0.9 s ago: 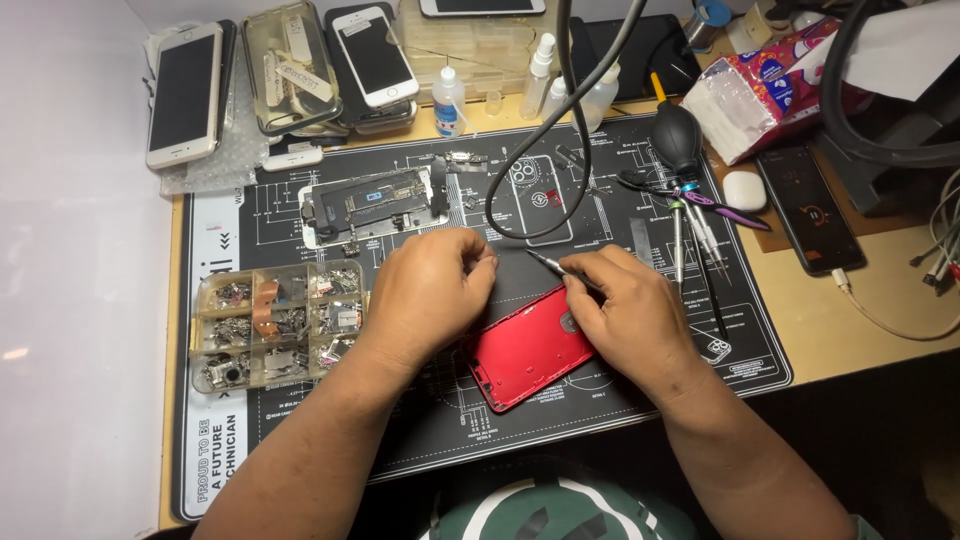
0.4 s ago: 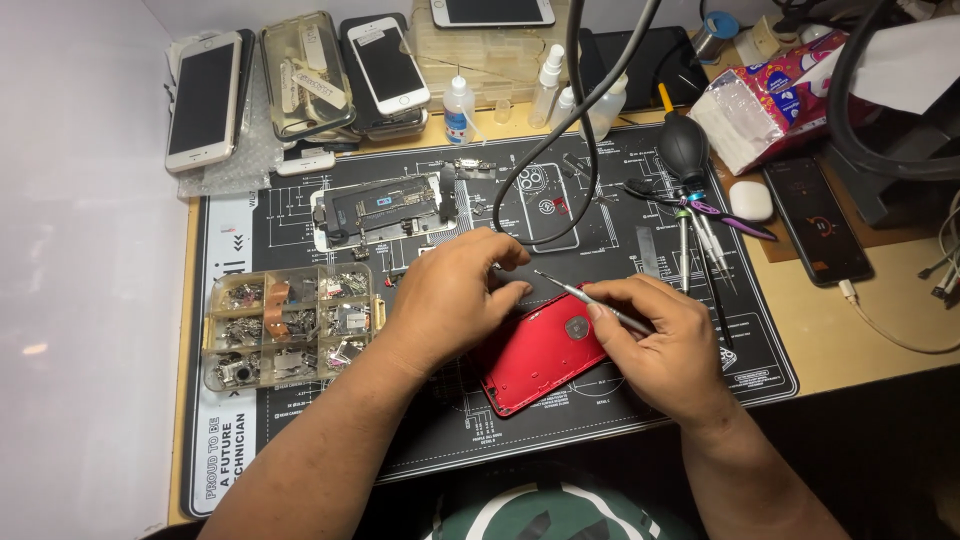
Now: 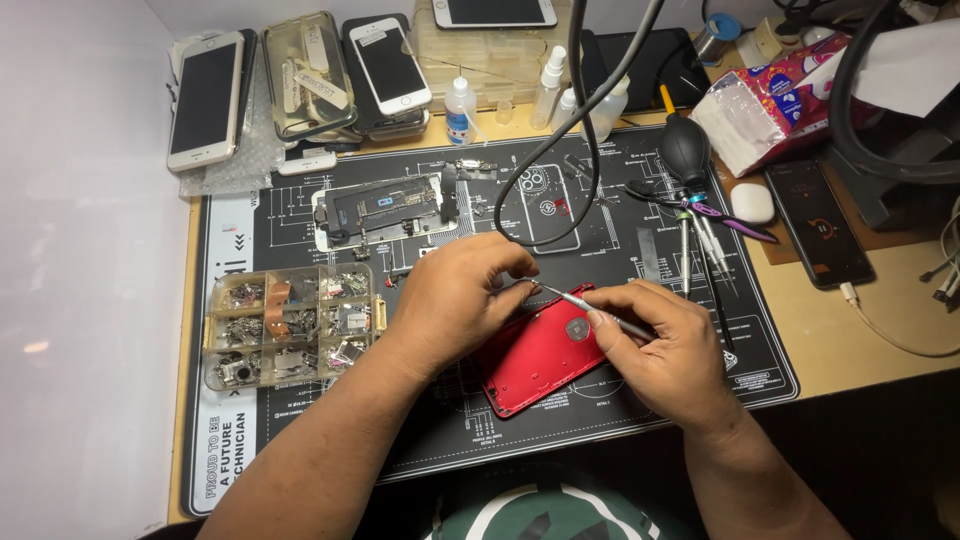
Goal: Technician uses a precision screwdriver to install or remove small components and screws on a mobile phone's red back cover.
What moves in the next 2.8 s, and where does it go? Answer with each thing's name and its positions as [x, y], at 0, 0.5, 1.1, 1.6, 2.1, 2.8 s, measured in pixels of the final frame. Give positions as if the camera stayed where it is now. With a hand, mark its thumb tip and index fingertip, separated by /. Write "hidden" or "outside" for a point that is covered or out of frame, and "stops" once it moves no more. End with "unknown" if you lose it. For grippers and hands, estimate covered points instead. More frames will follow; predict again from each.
silver precision screwdriver: [600, 314] [601, 313] [602, 315] [600, 314] [605, 314] [618, 357]
left hand: [528, 287]/[531, 273] [526, 283]/[525, 281] [525, 284]/[523, 282] [523, 285]/[521, 282] [524, 284]/[520, 273] [530, 324]/[522, 310]
right hand: [596, 310]/[583, 302] [595, 308]/[581, 301] [593, 311]/[579, 304] [591, 310]/[578, 300] [600, 309]/[587, 299] [612, 357]/[609, 350]

